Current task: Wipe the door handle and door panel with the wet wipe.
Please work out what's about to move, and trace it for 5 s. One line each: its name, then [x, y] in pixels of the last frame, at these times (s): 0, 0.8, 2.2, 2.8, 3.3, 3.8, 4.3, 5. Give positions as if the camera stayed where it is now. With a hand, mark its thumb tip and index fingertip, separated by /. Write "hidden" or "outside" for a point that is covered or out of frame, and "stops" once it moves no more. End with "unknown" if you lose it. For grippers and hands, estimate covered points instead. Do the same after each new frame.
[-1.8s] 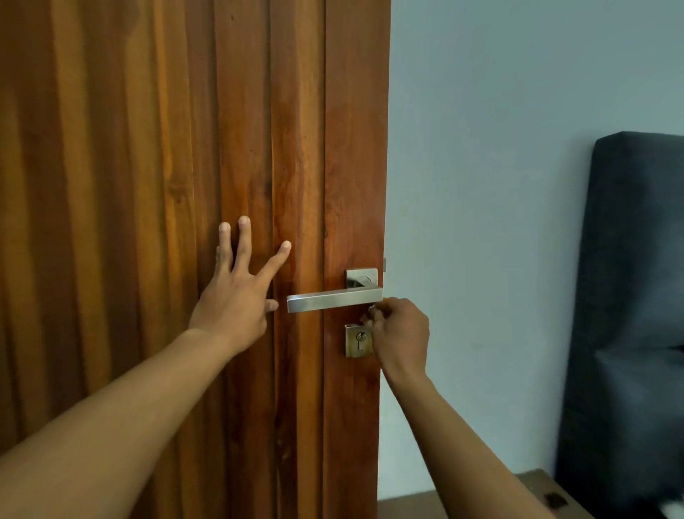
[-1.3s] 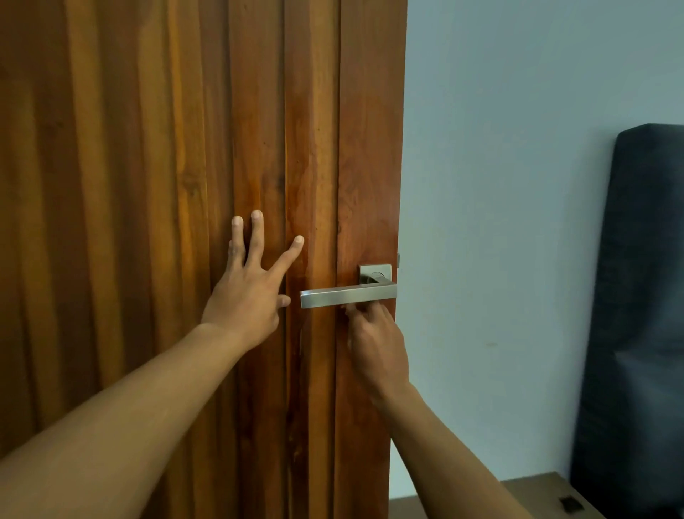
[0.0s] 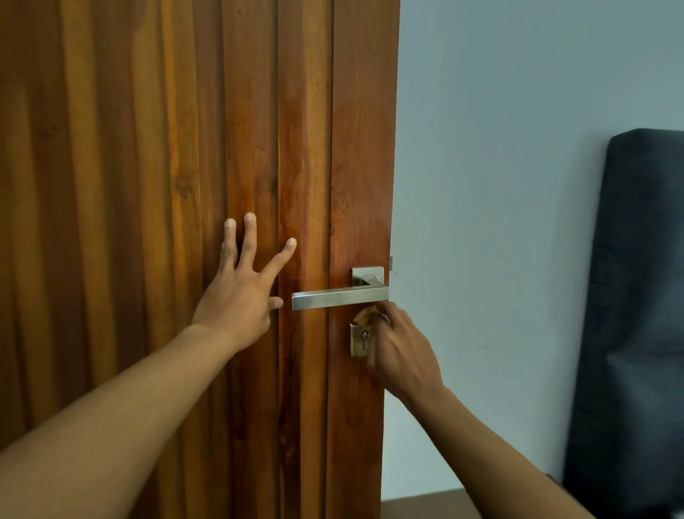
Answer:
brown-stained wet wipe: [366, 316] [385, 339] [359, 371] [366, 321] [346, 331] [348, 374] [358, 339] [361, 358]
right hand: [371, 334]/[370, 328] [389, 347]/[382, 338] [360, 400]/[358, 377] [366, 328]/[365, 320] [347, 354]/[351, 335] [355, 399]/[352, 376] [361, 349]/[361, 333] [361, 369]/[364, 360]

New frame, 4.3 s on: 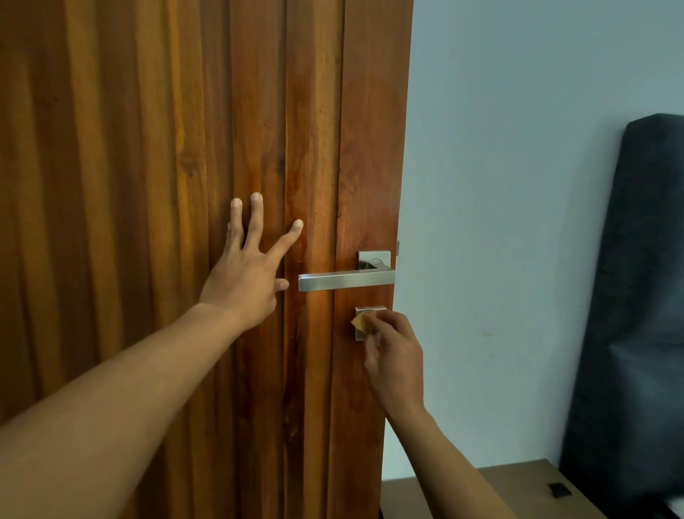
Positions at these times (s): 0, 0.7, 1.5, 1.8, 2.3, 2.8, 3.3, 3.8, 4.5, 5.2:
brown-stained wet wipe: [362, 322] [365, 341] [352, 299] [336, 318] [377, 343] [343, 368] [335, 377] [385, 377] [385, 393] [341, 389]
right hand: [365, 333]/[366, 317] [365, 353]/[368, 344] [348, 311]/[352, 301] [340, 350]/[346, 326] [378, 361]/[379, 346] [346, 386]/[345, 369] [333, 398]/[337, 375] [385, 386]/[381, 377] [385, 403]/[382, 397] [347, 399]/[340, 384]

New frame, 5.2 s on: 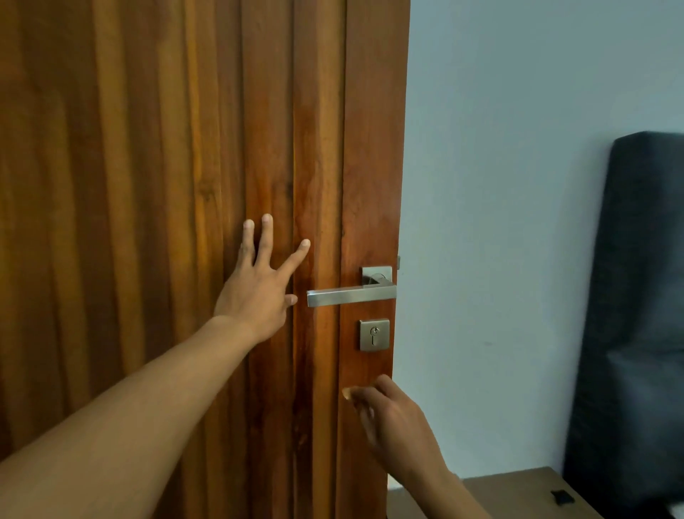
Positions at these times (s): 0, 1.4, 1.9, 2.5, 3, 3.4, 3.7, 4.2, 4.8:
brown-stained wet wipe: [347, 394] [285, 110] [287, 200] [295, 180] [290, 94] [286, 189] [294, 236] [291, 244] [288, 255]
left hand: [296, 287]/[304, 232] [201, 215]/[203, 145] [203, 223]/[206, 145] [202, 223]/[205, 146] [201, 216]/[206, 144] [201, 223]/[207, 146] [205, 227]/[207, 147] [209, 255]/[208, 188] [203, 288]/[204, 221]
right hand: [353, 404]/[346, 389] [300, 116]/[294, 124] [295, 212]/[287, 201] [297, 195]/[295, 186] [298, 105]/[294, 115] [295, 193]/[290, 198] [302, 236]/[298, 242] [275, 256]/[279, 251] [257, 293]/[290, 252]

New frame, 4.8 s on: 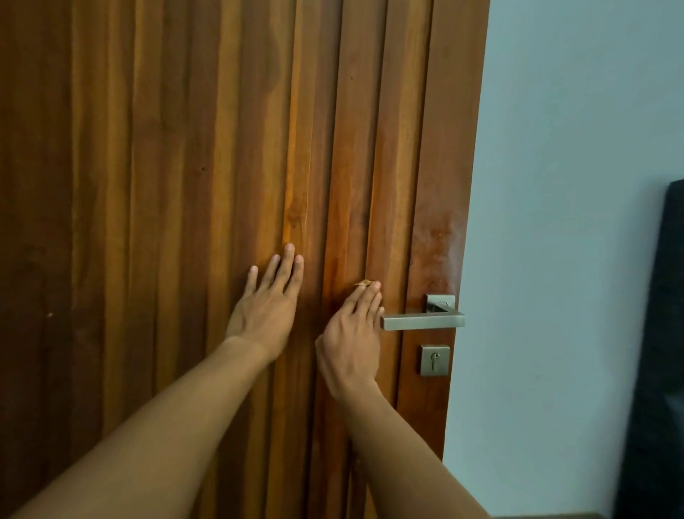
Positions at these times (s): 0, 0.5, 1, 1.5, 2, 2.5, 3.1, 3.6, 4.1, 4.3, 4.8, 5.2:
brown-stained wet wipe: [364, 285] [363, 329] [363, 344] [355, 398] [355, 474] [340, 363] [338, 151] [331, 203] [330, 271] [327, 299] [321, 345] [332, 196]
right hand: [335, 318]/[366, 282] [358, 367]/[366, 333] [368, 363]/[369, 337] [362, 423]/[359, 394] [362, 512]/[355, 484] [346, 367]/[335, 359] [344, 153]/[344, 154] [334, 210]/[332, 209] [329, 290]/[327, 281] [329, 328]/[326, 310] [328, 381]/[324, 360] [335, 193]/[335, 191]

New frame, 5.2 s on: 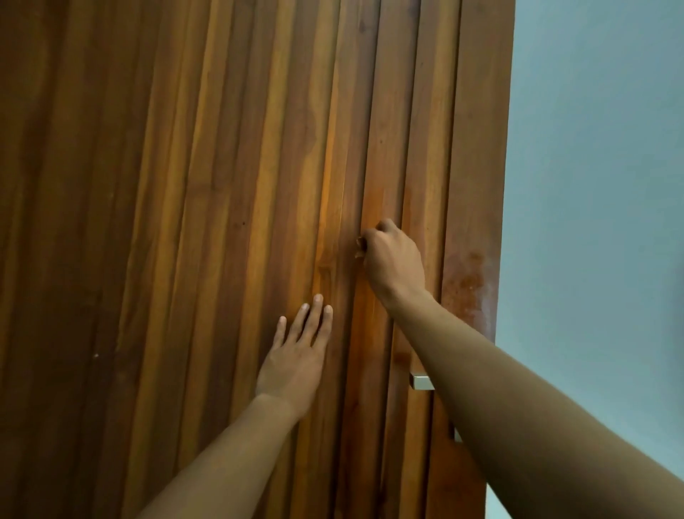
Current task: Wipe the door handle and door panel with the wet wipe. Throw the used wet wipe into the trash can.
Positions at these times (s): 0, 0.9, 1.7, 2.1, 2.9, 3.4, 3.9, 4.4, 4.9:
brown-stained wet wipe: [360, 247] [347, 376] [338, 489] outside outside [349, 506] [345, 486] outside outside
left hand: [310, 357]/[322, 300] [309, 384]/[316, 335] [306, 422]/[317, 370] [306, 423]/[317, 374] [308, 423]/[321, 374] [301, 483]/[311, 422] [341, 482]/[348, 478] outside outside
right hand: [363, 245]/[364, 243] [348, 408]/[347, 380] outside/[340, 489] outside outside outside/[351, 501] [353, 480]/[344, 479] outside outside

